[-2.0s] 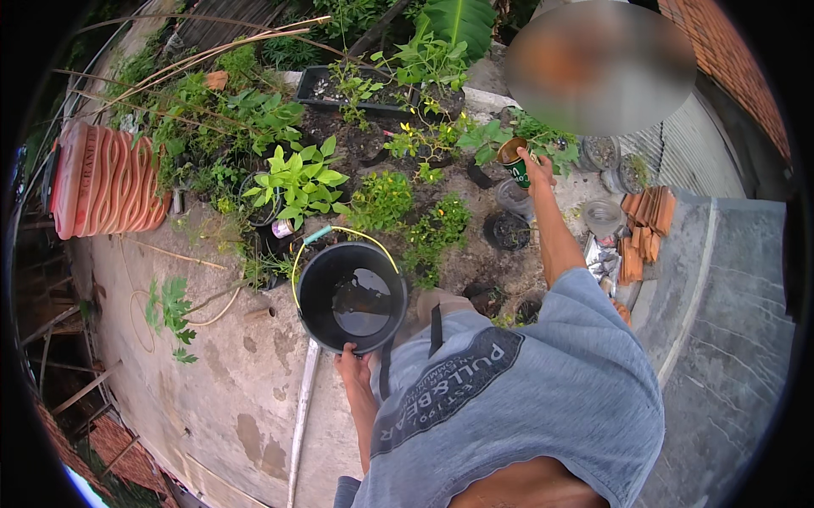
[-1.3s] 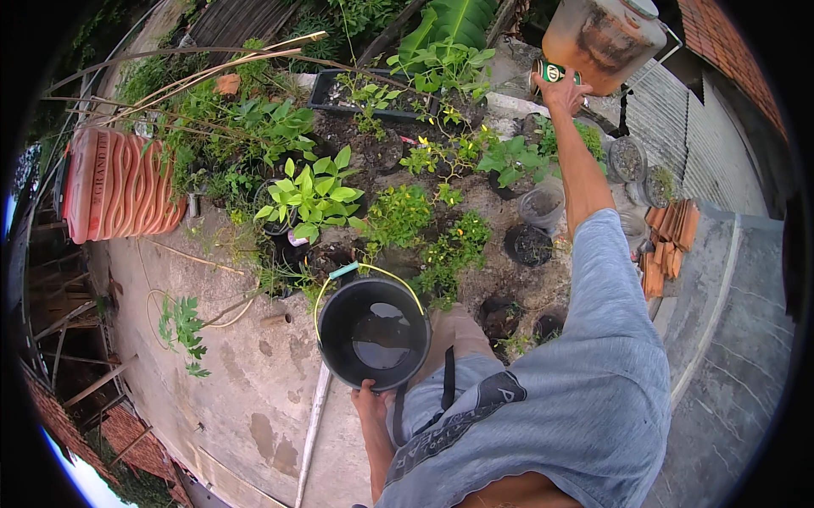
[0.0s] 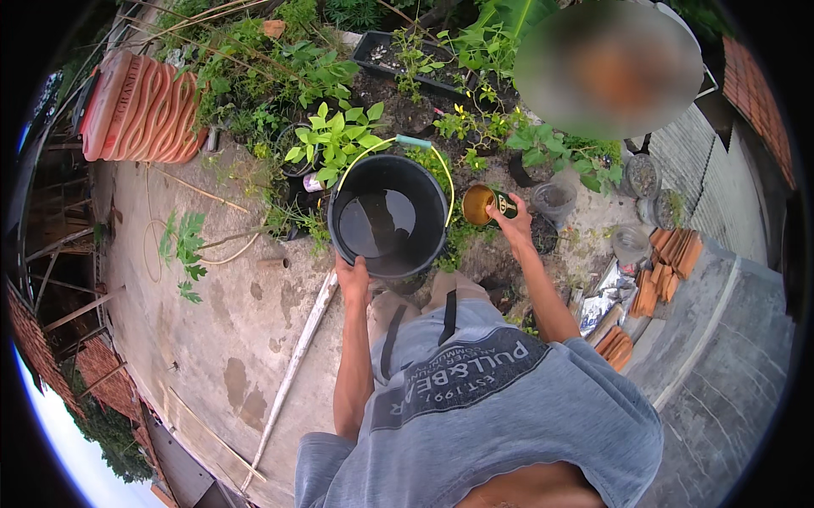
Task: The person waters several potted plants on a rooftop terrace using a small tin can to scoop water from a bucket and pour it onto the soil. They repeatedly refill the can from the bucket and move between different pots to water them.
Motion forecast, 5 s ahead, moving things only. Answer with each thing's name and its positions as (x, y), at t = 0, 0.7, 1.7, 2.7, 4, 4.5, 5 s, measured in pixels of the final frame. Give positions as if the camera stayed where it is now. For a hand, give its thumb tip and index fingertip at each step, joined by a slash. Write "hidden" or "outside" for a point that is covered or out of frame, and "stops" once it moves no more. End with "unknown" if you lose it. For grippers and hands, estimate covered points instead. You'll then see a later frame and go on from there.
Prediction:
black bucket with yellow handle: (388, 217) (342, 187) (326, 186) (359, 264) (355, 259) (361, 254) (364, 253)
green tin can with gold interior: (488, 204) (423, 187) (407, 193) (572, 83) (582, 115) (575, 223) (605, 204)
left hand: (361, 260)/(351, 246) (314, 220)/(294, 173) (287, 222)/(263, 185) (336, 310)/(327, 296) (339, 307)/(326, 293) (344, 300)/(331, 287) (343, 298)/(330, 284)
right hand: (487, 208)/(513, 195) (417, 195)/(442, 182) (401, 191)/(421, 178) (569, 75)/(597, 95) (597, 107)/(591, 121) (582, 214)/(592, 233) (594, 197)/(618, 210)

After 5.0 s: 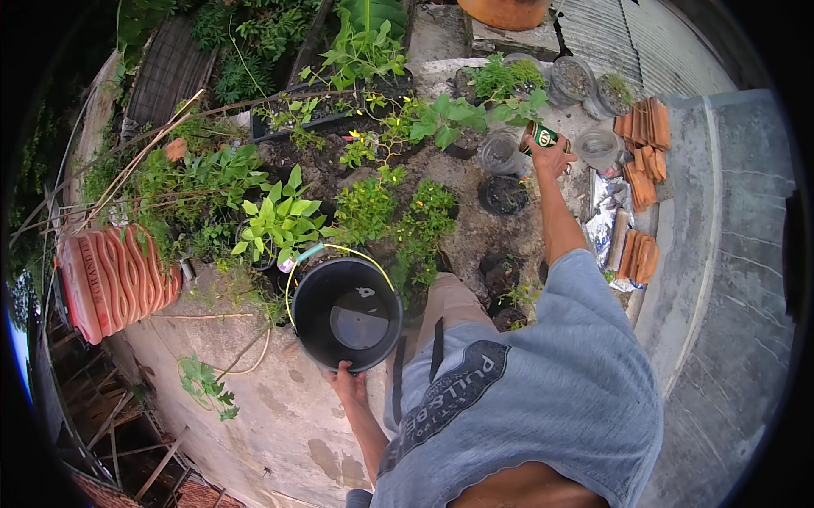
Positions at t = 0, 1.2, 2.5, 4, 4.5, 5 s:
black bucket with yellow handle: (346, 315) (330, 271) (234, 289) (291, 344) (292, 341) (293, 337)
green tin can with gold interior: (543, 138) (434, 224) (333, 236) (562, 109) (557, 123) (550, 118)
left hand: (349, 363)/(333, 355) (320, 324)/(295, 310) (263, 343)/(218, 331) (318, 388)/(298, 383) stops
right hand: (527, 139)/(560, 136) (437, 227)/(457, 206) (337, 245)/(356, 217) (557, 107)/(589, 111) (553, 120)/(583, 122) (543, 116)/(574, 113)

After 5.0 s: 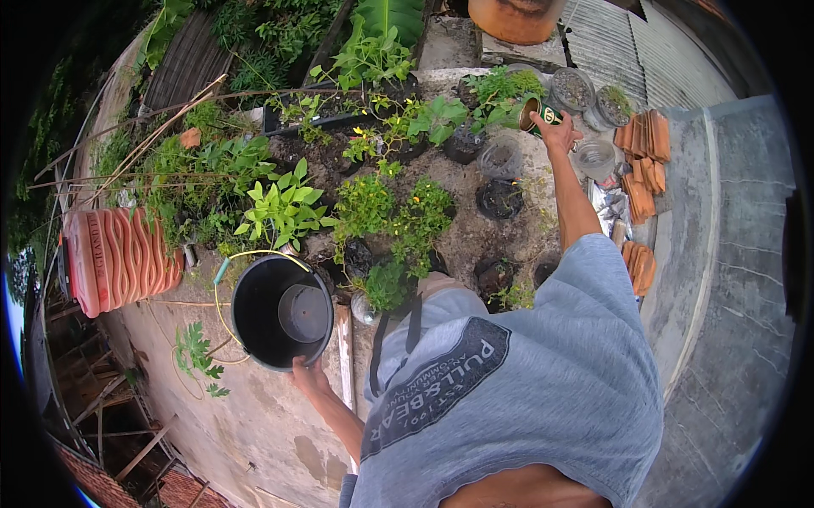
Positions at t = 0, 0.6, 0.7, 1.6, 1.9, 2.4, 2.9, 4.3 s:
black bucket with yellow handle: (282, 312) (286, 324) (285, 327) (296, 360) (301, 363) (306, 380) (308, 372) (270, 221)
green tin can with gold interior: (539, 118) (520, 111) (506, 105) (434, 77) (424, 88) (340, 70) (399, 101) (362, 211)
left hand: (303, 358)/(287, 355) (308, 367)/(293, 365) (309, 370)/(294, 367) (326, 393)/(312, 394) (331, 396)/(318, 396) (336, 408)/(326, 410) (339, 402)/(327, 404) (273, 285)/(239, 257)
right hand: (531, 115)/(563, 114) (514, 109)/(546, 108) (500, 106)/(534, 98) (424, 82)/(456, 62) (413, 95)/(440, 68) (341, 91)/(336, 59) (392, 101)/(429, 97) (358, 219)/(386, 198)

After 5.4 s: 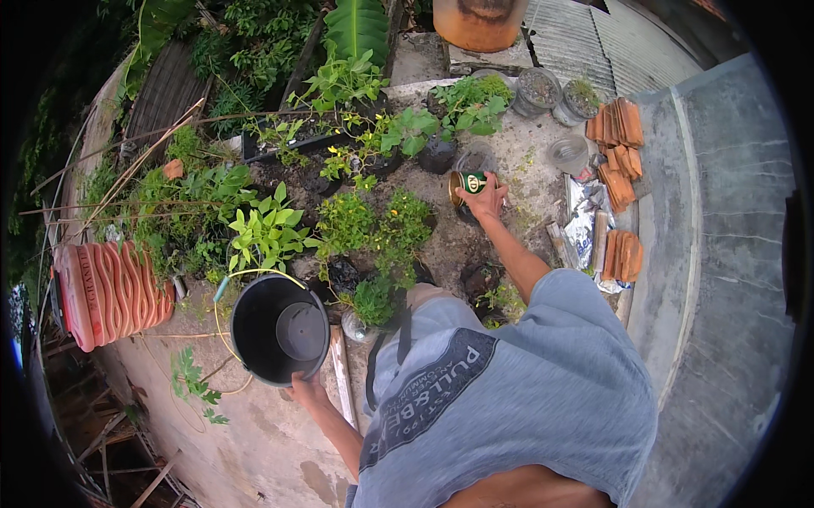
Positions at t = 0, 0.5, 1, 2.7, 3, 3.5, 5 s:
black bucket with yellow handle: (280, 329) (330, 417) (398, 444) (279, 481) (226, 472) (167, 433) (96, 363)
green tin can with gold interior: (469, 187) (478, 99) (410, 276) (192, 441) (186, 456) (147, 420) (87, 366)
left hand: (301, 372)/(282, 367) (354, 434)/(353, 432) (411, 442)/(411, 437) (290, 483)/(295, 483) (240, 480)/(242, 482) (178, 448)/(176, 446) (101, 376)/(101, 373)
right hand: (458, 192)/(486, 173) (466, 109)/(497, 92) (408, 262)/(418, 267) (186, 442)/(193, 429) (177, 452)/(184, 445) (142, 418)/(148, 414) (88, 368)/(85, 360)

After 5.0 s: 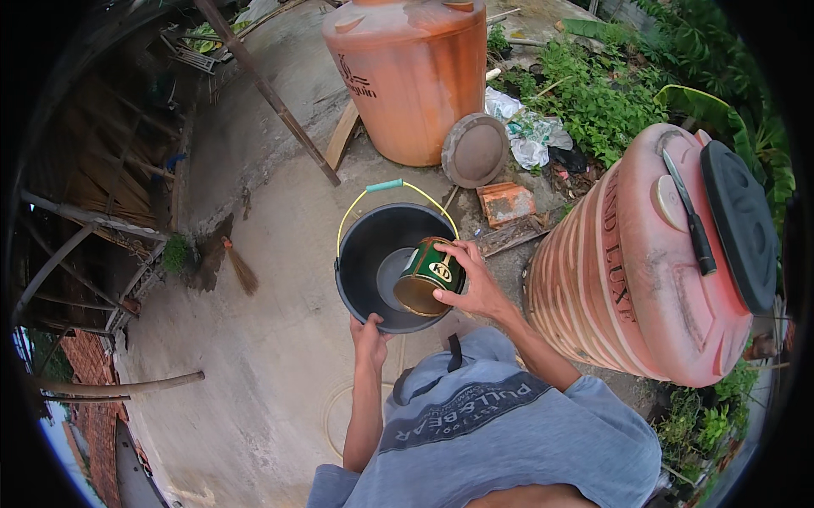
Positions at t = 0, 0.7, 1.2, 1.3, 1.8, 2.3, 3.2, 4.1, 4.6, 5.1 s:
black bucket with yellow handle: (394, 264) (336, 115) (311, 59) (310, 52) (303, 24) (311, 9) outside (318, 4) (313, 23) (318, 64)
green tin can with gold interior: (430, 277) (461, 123) (448, 47) (433, 30) outside (415, 15) (443, 20) (436, 14) (405, 13) outside
left hand: (380, 317)/(366, 296) (324, 159)/(313, 151) (303, 94)/(294, 93) (302, 86)/(291, 85) (295, 60)/(280, 62) (306, 41)/(291, 46) (312, 14)/(295, 22) (307, 29)/(291, 39) (309, 51)/(292, 59) (321, 83)/(309, 87)
right hand: (438, 293)/(441, 245) (487, 123)/(473, 127) (463, 43)/(460, 54) (447, 25)/(443, 36) outside (417, 6)/(427, 24) (439, 11)/(442, 21) (440, 9)/(442, 16) (405, 4)/(414, 13) outside

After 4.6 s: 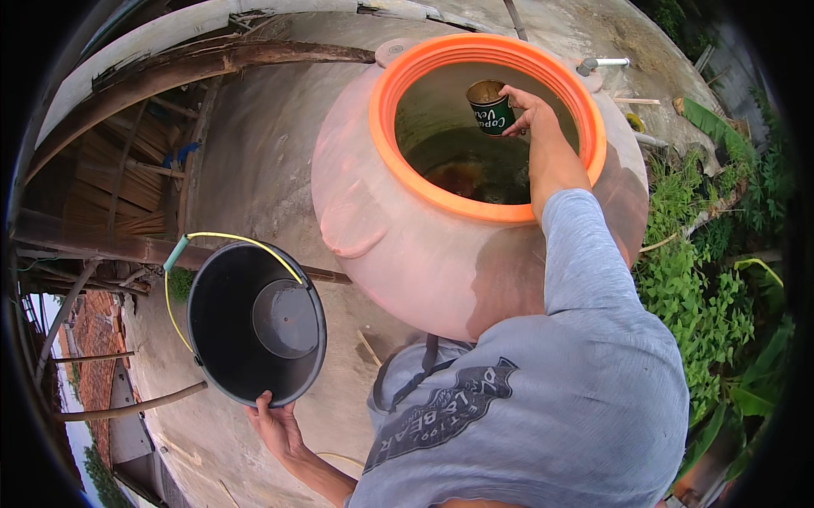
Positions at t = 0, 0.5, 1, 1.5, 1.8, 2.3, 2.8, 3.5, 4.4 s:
black bucket with yellow handle: (257, 325) (294, 314) (296, 315) (303, 323) (322, 331) (390, 331) (418, 339) (410, 343) (410, 343)
green tin can with gold interior: (491, 108) (369, 101) (274, 262) (264, 299) (299, 309) (401, 333) (415, 336) (460, 353) (523, 409)
left hand: (268, 394)/(247, 378) (302, 359)/(287, 347) (303, 359)/(286, 345) (311, 362)/(295, 352) (333, 364)/(322, 359) (386, 358)/(375, 352) (396, 355)/(395, 355) (328, 333)/(334, 329) (428, 250)/(426, 219)
right hand: (498, 92)/(509, 106) (376, 94)/(403, 69) (288, 285)/(272, 226) (298, 320)/(255, 301) (307, 313)/(323, 281) (405, 336)/(416, 324) (420, 340)/(431, 328) (471, 369)/(477, 359) (525, 426)/(523, 424)

